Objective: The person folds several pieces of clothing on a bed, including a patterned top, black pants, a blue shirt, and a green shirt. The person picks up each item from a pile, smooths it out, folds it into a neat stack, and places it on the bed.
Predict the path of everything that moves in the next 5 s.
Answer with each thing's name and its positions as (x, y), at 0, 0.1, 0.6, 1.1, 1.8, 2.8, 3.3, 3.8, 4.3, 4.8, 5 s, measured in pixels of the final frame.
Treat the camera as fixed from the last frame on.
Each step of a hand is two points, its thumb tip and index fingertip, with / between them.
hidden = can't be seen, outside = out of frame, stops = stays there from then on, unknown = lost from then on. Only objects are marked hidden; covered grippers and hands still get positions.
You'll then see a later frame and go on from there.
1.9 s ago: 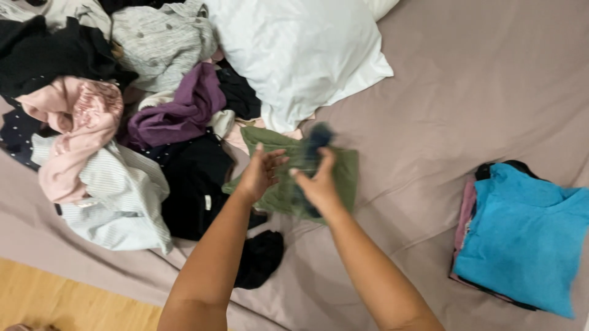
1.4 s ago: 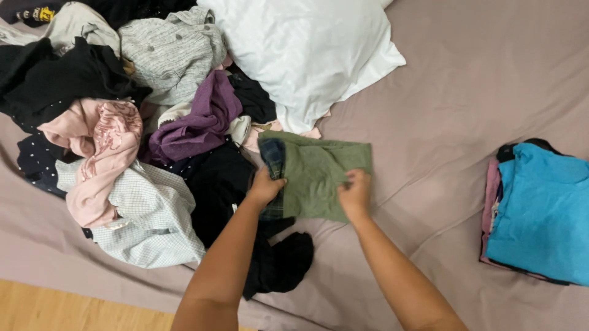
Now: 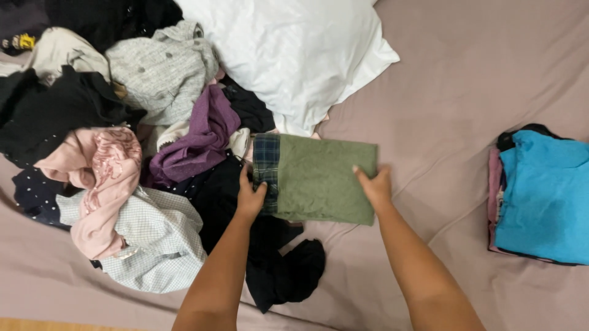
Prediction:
olive green shirt with plaid trim: (316, 178) (316, 174) (347, 168) (493, 229) (525, 205) (566, 181) stops
purple top: (196, 140) (196, 140) (196, 140) (196, 140) (196, 140) (196, 140) (196, 140) (196, 140) (196, 140) (221, 149) (230, 164)
left hand: (265, 186)/(245, 166) (268, 189)/(243, 167) (335, 171)/(344, 179) (500, 211)/(503, 202) (513, 193)/(508, 184) (488, 221)/(494, 199) (367, 211)/(359, 190) (237, 191)/(229, 171) (228, 187)/(225, 167) (256, 184)/(261, 158) (258, 184)/(260, 152)
right hand: (358, 168)/(379, 164) (354, 179)/(367, 174) (382, 194)/(386, 165) outside outside (556, 245)/(565, 217) (471, 237)/(466, 206) (298, 208)/(282, 178) (246, 187)/(232, 162) (260, 173)/(259, 141) (272, 158)/(275, 146)

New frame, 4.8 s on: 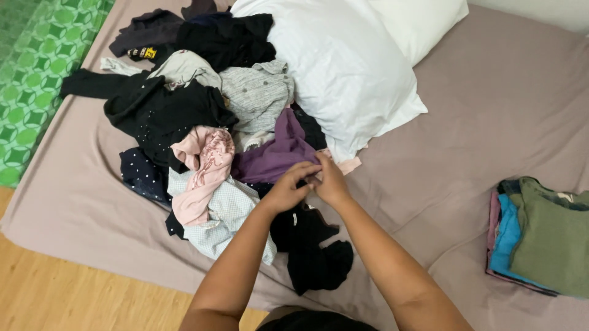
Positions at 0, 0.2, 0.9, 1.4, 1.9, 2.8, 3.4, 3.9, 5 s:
purple top: (278, 154) (291, 167) (515, 211) (457, 276) (486, 266) (467, 253) (471, 262) (477, 281) (473, 264)
left hand: (308, 188)/(317, 168) (321, 185)/(331, 161) (362, 190)/(365, 174) (540, 243)/(522, 246) (545, 262)/(543, 246) (474, 224)/(471, 230) (426, 206)/(401, 187) (513, 254)/(512, 240) (407, 246)/(412, 232)
right hand: (308, 180)/(314, 154) (328, 168)/(331, 160) outside (529, 272)/(569, 241) outside (540, 292)/(557, 271) (568, 275)/(562, 266) (536, 301)/(539, 263) outside

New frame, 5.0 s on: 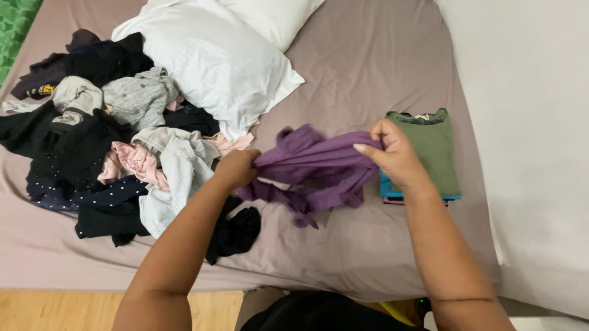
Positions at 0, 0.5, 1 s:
purple top: (313, 171) (316, 180) (319, 191)
left hand: (256, 172)/(259, 160) (241, 158)/(246, 157) (336, 170)/(340, 132)
right hand: (358, 149)/(375, 145) (402, 173)/(405, 163) (337, 162)/(330, 149)

